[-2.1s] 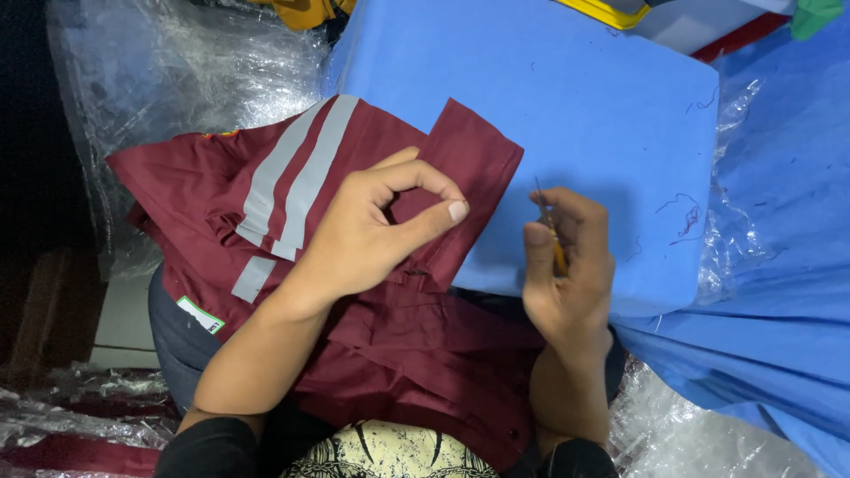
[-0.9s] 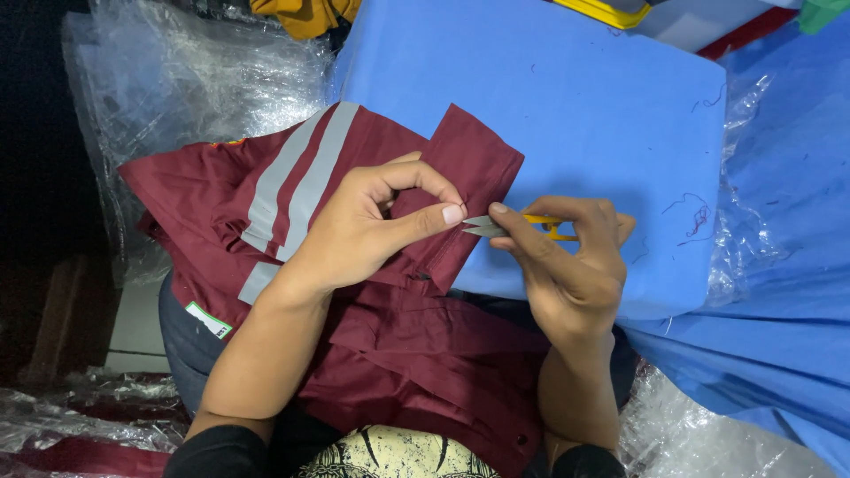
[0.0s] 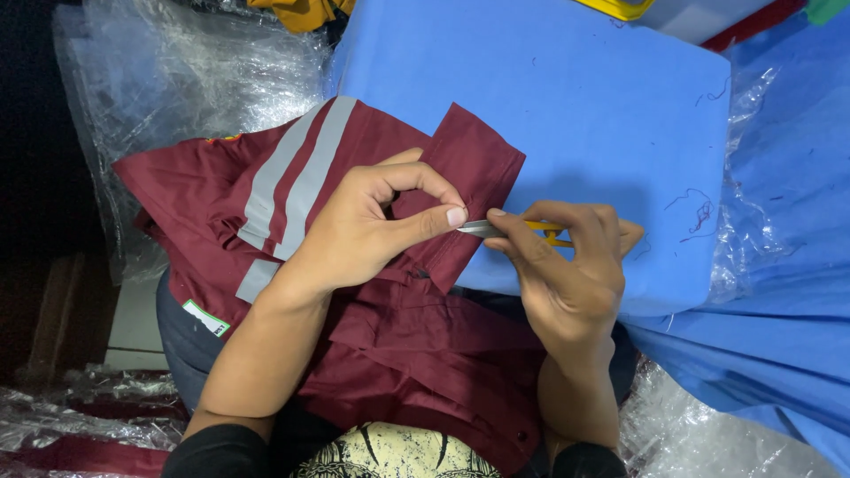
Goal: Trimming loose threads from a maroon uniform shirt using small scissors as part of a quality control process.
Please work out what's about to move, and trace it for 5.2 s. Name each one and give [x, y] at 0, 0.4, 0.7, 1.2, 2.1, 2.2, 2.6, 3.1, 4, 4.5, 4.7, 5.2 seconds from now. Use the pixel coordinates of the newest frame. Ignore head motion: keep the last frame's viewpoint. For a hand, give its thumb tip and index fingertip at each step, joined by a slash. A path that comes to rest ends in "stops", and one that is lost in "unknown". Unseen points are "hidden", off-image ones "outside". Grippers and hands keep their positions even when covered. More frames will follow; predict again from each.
yellow-handled thread snips: [519, 228] [530, 220] [541, 259] [520, 279] [655, 239] [691, 219] [720, 236] [519, 277] [528, 279] [767, 212] [712, 233] [522, 272]
left hand: [462, 212]/[462, 216] [459, 208]/[458, 213] [466, 219]/[463, 224] [468, 230]/[467, 229] [442, 190]/[443, 127] [438, 190]/[429, 109] [432, 180]/[440, 128] [450, 196]/[474, 162] [453, 205]/[434, 175] [444, 222]/[447, 179] [441, 227]/[453, 131] [448, 218]/[388, 232]
right hand: [491, 227]/[492, 210] [507, 223]/[517, 200] [496, 225]/[507, 201] [483, 233]/[479, 225] [589, 223]/[570, 186] [641, 183]/[622, 173] [721, 166]/[709, 167] [495, 212]/[476, 204] [490, 211]/[485, 209] [750, 188]/[785, 173] [698, 159]/[692, 164] [474, 227]/[469, 219]

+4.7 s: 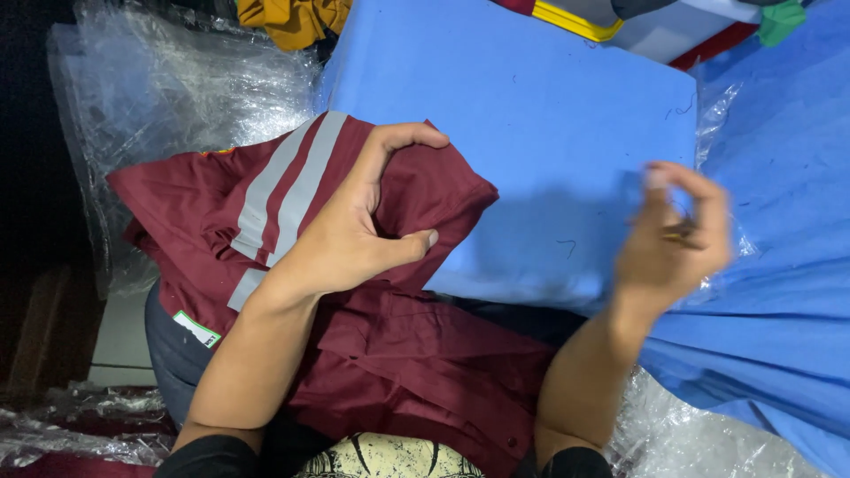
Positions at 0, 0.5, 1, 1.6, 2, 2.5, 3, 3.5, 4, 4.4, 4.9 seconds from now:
yellow-handled thread snips: [683, 235] [507, 274] [522, 227] [484, 281] [501, 285] [647, 252] [589, 266] [642, 252] [462, 287] [569, 260] [565, 235]
left hand: [429, 232]/[439, 142] [436, 223]/[378, 237] [440, 227]/[443, 189] [441, 225]/[448, 187] [445, 226]/[464, 206] [440, 221]/[448, 192] [440, 217]/[447, 190] [435, 208]/[441, 176] [394, 167]/[401, 141] [433, 206]/[428, 122] [419, 198]/[359, 210]
right hand: [666, 167]/[662, 171] [461, 232]/[456, 224] [459, 234]/[504, 169] [462, 219]/[461, 212] [475, 227]/[476, 233] [639, 178]/[603, 186] [549, 211]/[523, 204] [621, 200]/[595, 194] [433, 253]/[455, 216] [532, 236]/[516, 226] [538, 208]/[523, 199]

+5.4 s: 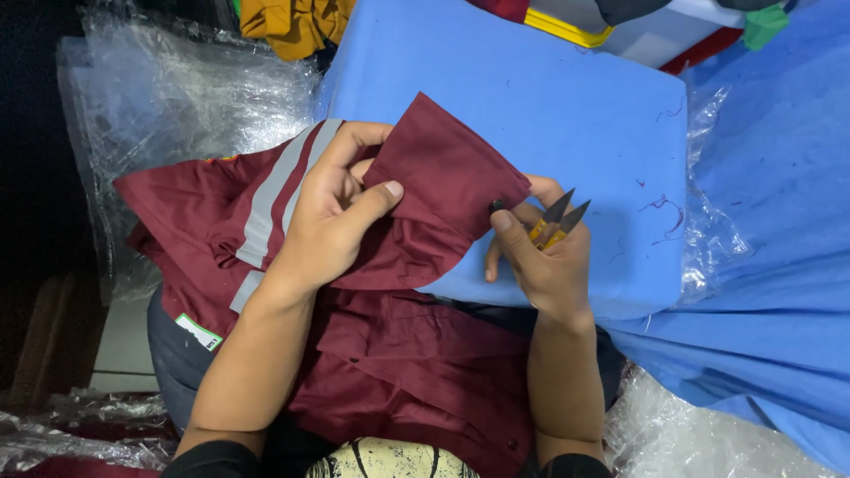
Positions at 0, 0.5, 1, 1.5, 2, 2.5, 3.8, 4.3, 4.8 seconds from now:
yellow-handled thread snips: [551, 227] [528, 242] [525, 248] [512, 250] [524, 220] [511, 220] [480, 241] [480, 242] [488, 237]
left hand: [398, 183]/[406, 146] [436, 216]/[416, 204] [435, 213]/[470, 184] [435, 238]/[430, 254] [433, 238]/[426, 242] [430, 223]/[441, 243] [424, 242]/[432, 268] stops
right hand: [498, 214]/[505, 182] [471, 239]/[473, 218] [476, 241]/[468, 227] [471, 245]/[461, 244] [514, 224]/[506, 197] [496, 212]/[480, 209] [456, 245]/[448, 248] [456, 250]/[447, 252] [470, 241]/[456, 248]

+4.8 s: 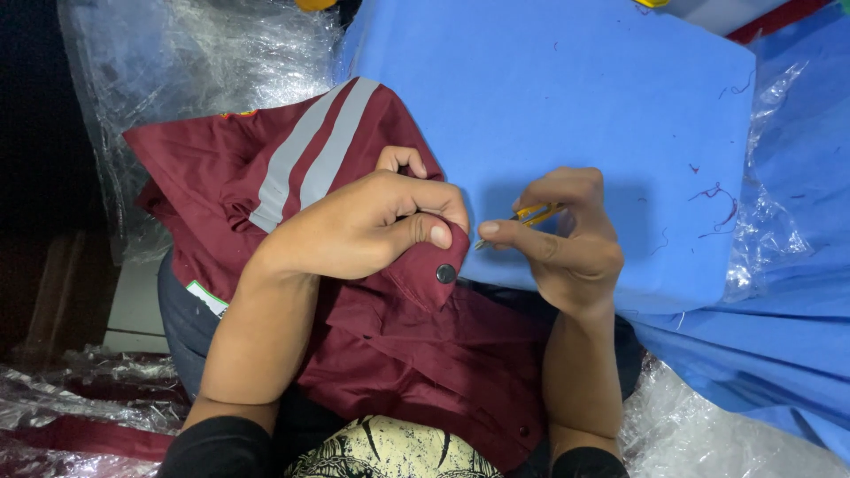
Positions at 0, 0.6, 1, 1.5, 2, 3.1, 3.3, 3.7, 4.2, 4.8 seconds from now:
yellow-handled thread snips: [522, 220] [512, 224] [514, 223] [531, 221] [515, 220] [517, 219] [516, 219] [516, 222] [555, 225] [553, 238]
left hand: [455, 224]/[454, 255] [453, 225]/[454, 255] [451, 225]/[453, 255] [457, 220]/[458, 252] [460, 222]/[466, 251] [462, 223]/[466, 252] [460, 224]/[465, 252] [462, 226]/[464, 253] [468, 207]/[477, 217] [444, 173]/[482, 204]
right hand: [501, 223]/[486, 231] [491, 225]/[479, 232] [506, 221]/[480, 236] [509, 224]/[498, 237] [488, 227]/[480, 230] [487, 229]/[484, 231] [489, 229]/[483, 231] [486, 233]/[480, 233] [519, 243]/[506, 191] [500, 205]/[510, 207]

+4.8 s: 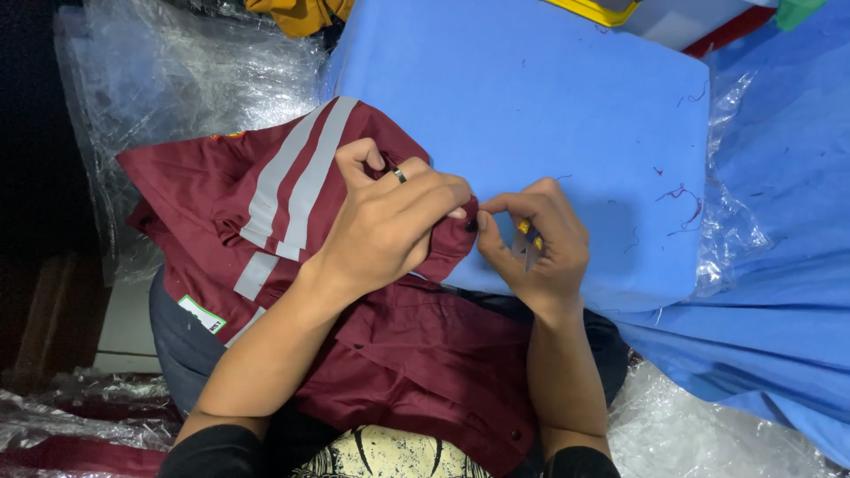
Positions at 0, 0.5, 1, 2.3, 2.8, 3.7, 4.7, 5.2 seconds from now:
yellow-handled thread snips: [529, 239] [539, 234] [558, 227] [537, 241] [539, 249] [543, 243] [554, 238] [648, 210]
left hand: [423, 182]/[460, 209] [424, 182]/[463, 205] [451, 188]/[467, 199] [478, 217]/[470, 221] [460, 193]/[435, 226] [460, 196]/[434, 246] [448, 173]/[458, 181] [468, 210]/[471, 173]
right hand: [478, 211]/[487, 212] [494, 205]/[495, 207] [524, 182]/[514, 165] [478, 212]/[496, 209] [489, 214]/[474, 210] [479, 222]/[480, 217] [497, 208]/[503, 193] [604, 153]/[607, 155]

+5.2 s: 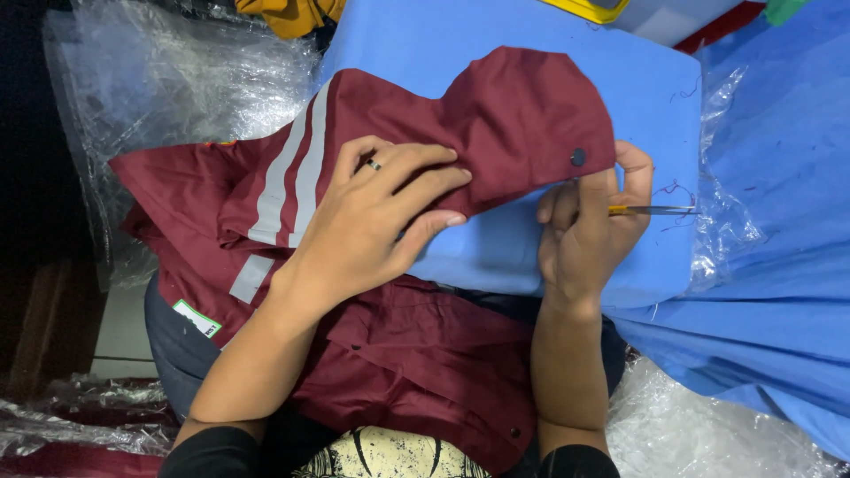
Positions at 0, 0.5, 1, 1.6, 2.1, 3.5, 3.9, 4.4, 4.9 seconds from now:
yellow-handled thread snips: [640, 210] [546, 256] [529, 236] [511, 254] [499, 270] [584, 221] [523, 286] [515, 262] [536, 223]
left hand: [460, 213]/[463, 176] [481, 229]/[458, 206] [459, 201]/[454, 213] [469, 218]/[446, 232] [469, 215]/[458, 213] [368, 142]/[380, 190] [449, 190]/[454, 195] [439, 200]/[452, 214] [426, 182]/[444, 203]
right hand: [596, 154]/[599, 155] [487, 214]/[512, 206] [478, 203]/[543, 206] [488, 209]/[483, 225] [469, 222]/[479, 237] [567, 195]/[562, 213] [459, 236]/[485, 206] [464, 212]/[468, 208] [545, 217]/[528, 176]

